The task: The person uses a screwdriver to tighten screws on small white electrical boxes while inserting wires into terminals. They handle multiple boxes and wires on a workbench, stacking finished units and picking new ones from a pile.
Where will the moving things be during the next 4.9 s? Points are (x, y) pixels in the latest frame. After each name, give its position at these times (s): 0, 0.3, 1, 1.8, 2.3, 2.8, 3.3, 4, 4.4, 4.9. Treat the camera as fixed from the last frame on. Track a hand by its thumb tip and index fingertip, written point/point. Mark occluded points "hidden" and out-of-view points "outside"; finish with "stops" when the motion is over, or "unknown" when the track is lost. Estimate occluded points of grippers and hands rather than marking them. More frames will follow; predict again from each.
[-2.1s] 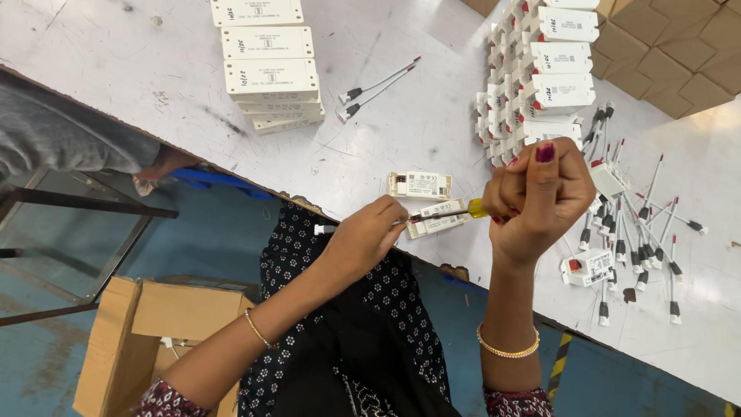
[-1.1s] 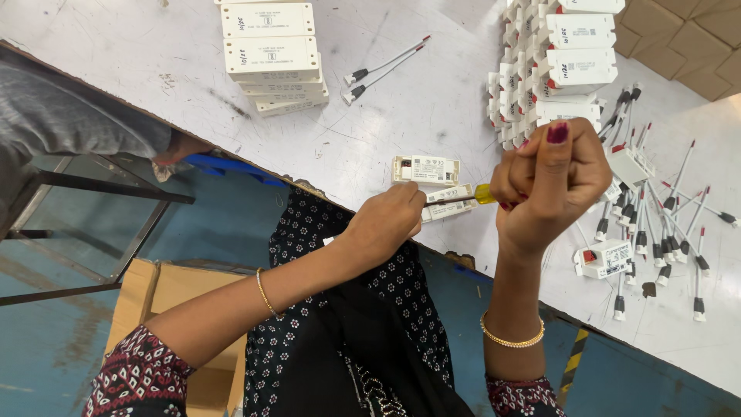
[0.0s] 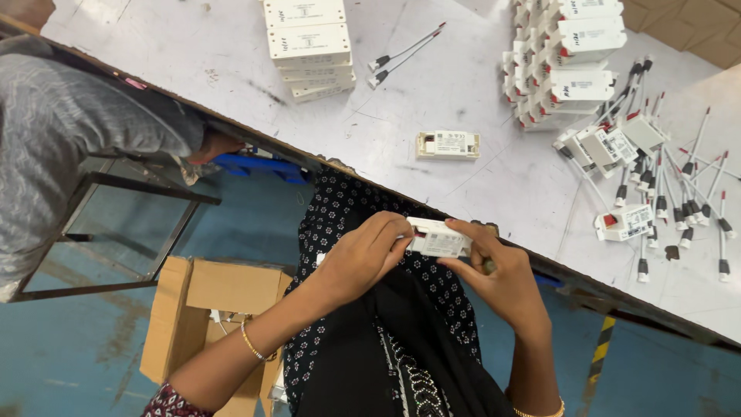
yellow-handled screwdriver: (487, 265) (505, 258) (511, 280) (622, 223) (737, 165) outside (476, 234) (500, 245) (478, 235) (464, 243)
small white electrical box: (440, 239) (342, 186) outside hidden hidden hidden hidden hidden hidden hidden
short white wire with connector: (365, 246) (288, 209) (139, 32) hidden hidden hidden hidden hidden hidden hidden
small white electrical box: (447, 145) (447, 145) (447, 145) (447, 145) (473, 164) stops
short white wire with connector: (713, 166) (713, 166) (713, 166) (713, 166) (704, 162) outside (444, 218) (435, 241) (408, 249) (405, 241)
left hand: (408, 242)/(406, 230) (303, 203)/(302, 193) (412, 203)/(404, 170) (427, 155)/(414, 118) (450, 172)/(457, 144) (421, 145)/(424, 131) (457, 219)/(472, 203) (447, 239)/(453, 226) (428, 222)/(435, 221) (417, 233)/(414, 236)
right hand: (444, 266)/(452, 219) (466, 244)/(476, 210) (563, 234)/(543, 226) (600, 212)/(619, 202) (704, 159)/(739, 168) outside (446, 230)/(448, 225) (467, 234)/(462, 230) (451, 223)/(447, 226) (431, 233)/(428, 235)

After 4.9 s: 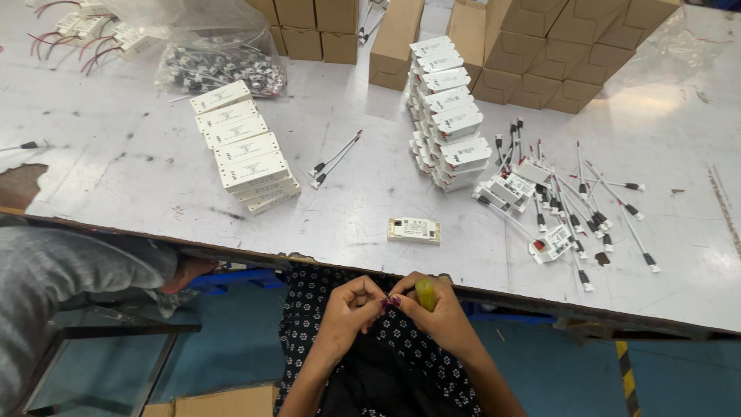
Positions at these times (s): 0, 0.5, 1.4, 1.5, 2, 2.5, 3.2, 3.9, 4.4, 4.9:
yellow-handled screwdriver: (426, 298) (437, 244) (477, 203) (471, 202) (433, 209) (422, 210) (433, 209) (432, 211) (439, 216) (444, 220)
small white electrical box: (413, 231) (411, 229) (397, 241) stops
short white wire with connector: (373, 310) (347, 294) (354, 257) (351, 260) (349, 262) (348, 263) (349, 262) (359, 261) (362, 263) hidden
left hand: (384, 301)/(382, 304) (363, 297)/(366, 300) (378, 250)/(374, 249) (379, 251)/(375, 250) (382, 253)/(377, 253) (387, 252)/(379, 252) (387, 251)/(380, 249) (391, 249)/(388, 245) (393, 245)/(384, 243) (393, 248)/(386, 261)
right hand: (395, 297)/(393, 300) (413, 248)/(417, 236) (530, 171)/(486, 209) (528, 170)/(484, 200) (469, 182)/(443, 206) (453, 179)/(429, 202) (470, 179)/(441, 204) (471, 181)/(441, 207) (475, 190)/(447, 215) (487, 194)/(453, 217)

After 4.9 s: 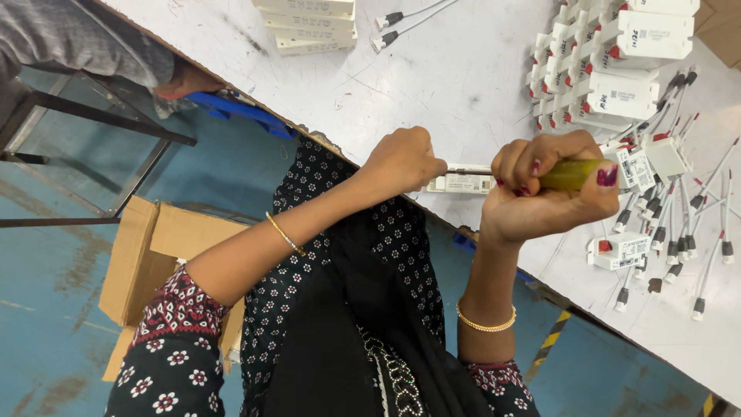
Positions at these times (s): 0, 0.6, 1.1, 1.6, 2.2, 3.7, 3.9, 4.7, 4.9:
yellow-handled screwdriver: (533, 175) (522, 173) (533, 164) (606, 207) (489, 275) (459, 209) (453, 209) (459, 212) (459, 212)
small white electrical box: (460, 181) (460, 181) (460, 181) (471, 178) (435, 263) outside outside outside outside
short white wire with connector: hidden hidden hidden (403, 195) (355, 254) (162, 3) outside outside outside
left hand: (437, 169)/(421, 179) (441, 169)/(419, 180) (471, 180)/(448, 182) (457, 172)/(448, 166) (422, 253)/(410, 241) outside outside (349, 24)/outside (347, 22)/outside
right hand: (622, 173)/(544, 175) (596, 165)/(529, 172) (612, 146)/(549, 154) (702, 179)/(630, 177) (452, 267)/(468, 222) (432, 196)/(441, 174) (428, 197)/(435, 176) (434, 199)/(437, 181) (434, 199)/(435, 183)

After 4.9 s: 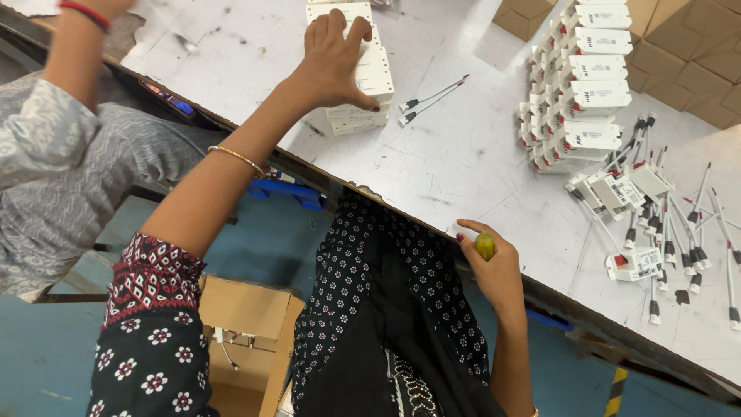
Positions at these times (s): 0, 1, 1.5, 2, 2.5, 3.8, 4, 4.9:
yellow-handled screwdriver: (484, 247) (468, 242) (465, 239) (472, 239) (482, 245) (502, 235) (501, 237) (508, 239)
small white electrical box: (361, 81) (362, 82) (362, 82) (367, 80) (377, 52) (499, 207) (498, 209) (485, 201)
small white electrical box: (366, 57) (358, 47) (355, 56) (365, 53) (369, 30) (467, 189) (463, 190) (482, 182)
small white electrical box: (357, 36) (351, 19) (349, 31) (358, 29) (360, 10) (460, 163) (457, 165) (477, 164)
left hand: (372, 110)/(365, 36) (354, 49)/(360, 22) (331, 22)/(336, 13) (376, 104)/(356, 10) (386, 89)/outside (473, 151)/(446, 165) (464, 169)/(435, 170) (459, 226)/(479, 152)
right hand: (460, 237)/(459, 225) (445, 231)/(440, 224) (444, 230)/(438, 224) (450, 231)/(444, 224) (458, 232)/(449, 226) (495, 204)/(495, 203) (495, 205)/(507, 197) (496, 215)/(504, 202)

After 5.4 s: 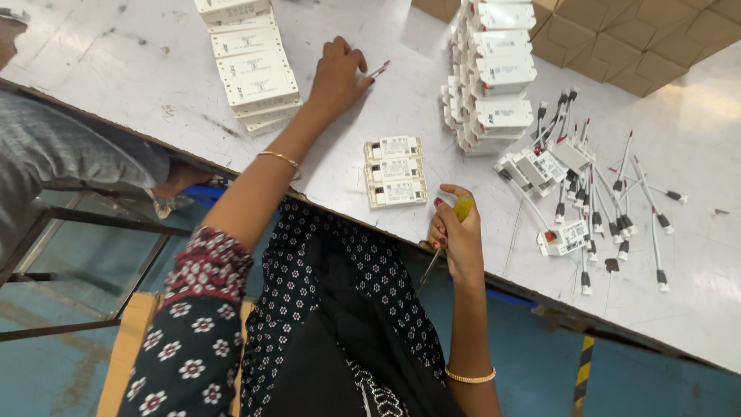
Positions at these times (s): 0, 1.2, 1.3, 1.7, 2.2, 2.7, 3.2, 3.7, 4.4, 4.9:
yellow-handled screwdriver: (452, 226) (434, 255) (430, 256) (404, 250) (423, 244) (437, 231) (428, 218) (429, 224) stops
short white wire with connector: (357, 89) (360, 246) (359, 245) (357, 233) (355, 242) (342, 213) (328, 202) (321, 201) stops
left hand: (375, 81)/(366, 64) (384, 252)/(394, 246) (380, 250)/(389, 245) (374, 234)/(380, 234) (376, 249)/(377, 248) (373, 216)/(373, 216) (372, 205)/(367, 201) (370, 209)/(363, 205) stops
right hand: (437, 203)/(439, 188) (400, 243)/(396, 241) (397, 242)/(394, 238) (390, 229)/(389, 226) (393, 235)/(393, 238) (406, 224)/(404, 218) (407, 220)/(408, 188) (408, 224)/(407, 193) stops

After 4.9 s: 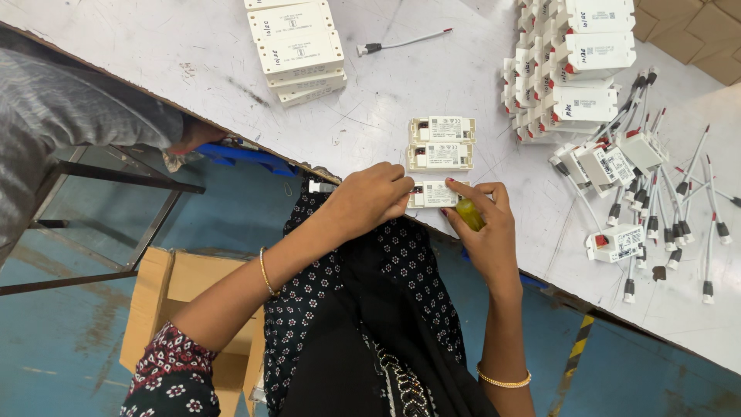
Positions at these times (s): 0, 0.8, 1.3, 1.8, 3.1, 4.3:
yellow-handled screwdriver: (469, 217) (467, 213) (468, 205) (467, 193) (500, 173) (490, 180)
right hand: (443, 214)/(450, 181) (443, 212)/(448, 180) (444, 208)/(444, 178) (442, 197)/(440, 169) (570, 136)/(526, 174) (545, 162)/(515, 188)

